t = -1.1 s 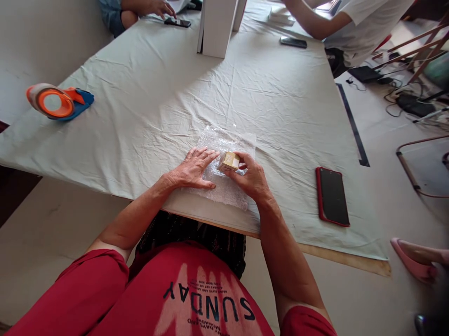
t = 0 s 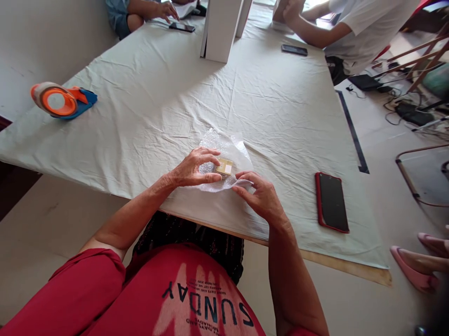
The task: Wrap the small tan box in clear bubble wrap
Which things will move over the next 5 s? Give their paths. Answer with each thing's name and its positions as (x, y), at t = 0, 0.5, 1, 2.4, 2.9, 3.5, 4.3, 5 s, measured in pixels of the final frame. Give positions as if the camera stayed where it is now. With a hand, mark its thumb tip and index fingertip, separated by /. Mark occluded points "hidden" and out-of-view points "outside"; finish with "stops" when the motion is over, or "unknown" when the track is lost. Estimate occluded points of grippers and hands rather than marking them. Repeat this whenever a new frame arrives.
clear bubble wrap sheet: (224, 163) (221, 156) (225, 154) (224, 155) (223, 156) (217, 157) (231, 156) (238, 162)
left hand: (220, 178)/(219, 168) (217, 191)/(214, 175) (219, 172)/(215, 173) (220, 168)/(222, 159) (206, 162)/(212, 153) (200, 156)/(198, 148) (217, 160)/(216, 158) (222, 169)/(220, 174)
right hand: (234, 185)/(235, 184) (236, 174)/(236, 176) (232, 175)/(237, 178) (232, 172)/(229, 171) (219, 175)/(214, 167) (218, 174)/(212, 166) (216, 174)/(215, 161) (236, 167)/(244, 152)

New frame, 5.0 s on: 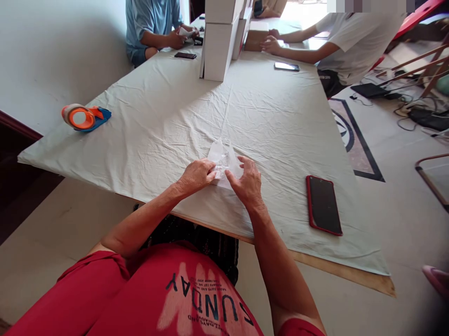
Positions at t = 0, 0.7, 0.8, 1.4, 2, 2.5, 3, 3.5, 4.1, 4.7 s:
left hand: (214, 172)/(212, 176) (218, 171)/(218, 169) (217, 171)/(218, 169) (217, 171)/(218, 169) (218, 171)/(218, 170) (215, 173)/(219, 171) (217, 172)/(219, 158) (215, 172)/(216, 155) (217, 178)/(218, 159) (216, 179)/(217, 155)
right hand: (227, 170)/(234, 157) (228, 172)/(235, 161) (227, 171)/(235, 160) (227, 169)/(238, 162) (224, 162)/(227, 160) (220, 171)/(220, 162) (215, 180)/(215, 161) (219, 167)/(226, 164) (223, 159)/(226, 162) (218, 157)/(220, 160)

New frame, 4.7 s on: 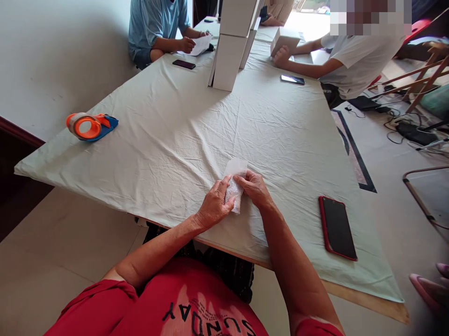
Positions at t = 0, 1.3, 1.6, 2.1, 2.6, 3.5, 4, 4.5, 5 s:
clear bubble wrap sheet: (234, 185) (236, 184) (237, 183) (235, 198) (237, 204) (234, 194) (235, 182) stops
left hand: (231, 198)/(233, 174) (232, 199)/(240, 194) (231, 198)/(239, 192) (231, 196)/(233, 183) (230, 197)/(233, 195) (230, 200)/(232, 193) (240, 182)/(238, 174) (237, 183)/(234, 169) (238, 183)/(235, 171)
right hand: (234, 177)/(235, 179) (236, 174)/(242, 181) (237, 174)/(237, 175) (235, 199)/(231, 197) (239, 205)/(232, 201) (237, 199)/(234, 191) (241, 177)/(237, 175) (234, 185)/(241, 168) (232, 188)/(235, 183)

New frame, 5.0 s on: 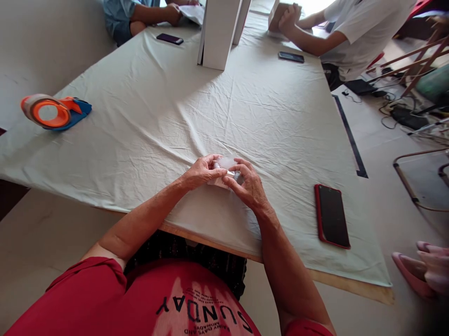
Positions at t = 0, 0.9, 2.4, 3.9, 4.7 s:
clear bubble wrap sheet: (224, 172) (223, 174) (224, 179) stops
left hand: (229, 172)/(226, 159) (230, 174)/(226, 166) (228, 176)/(228, 164) (227, 173)/(226, 178) (225, 168)/(225, 170)
right hand: (222, 177)/(226, 172) (223, 179)/(225, 173) (233, 170)/(234, 165) (230, 177)/(223, 177) (242, 169)/(237, 171)

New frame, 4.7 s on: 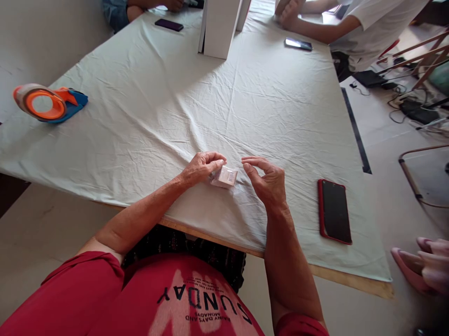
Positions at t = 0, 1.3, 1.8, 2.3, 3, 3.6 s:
left hand: (226, 162)/(227, 164) (228, 171)/(230, 157) (230, 171)/(231, 162) (231, 171)/(232, 162) (229, 170)/(233, 163) (224, 171)/(227, 156)
right hand: (244, 163)/(239, 166) (230, 163)/(231, 167) (232, 170)/(228, 173) (232, 173)/(224, 174) (249, 165)/(243, 163) (226, 188)/(228, 158)

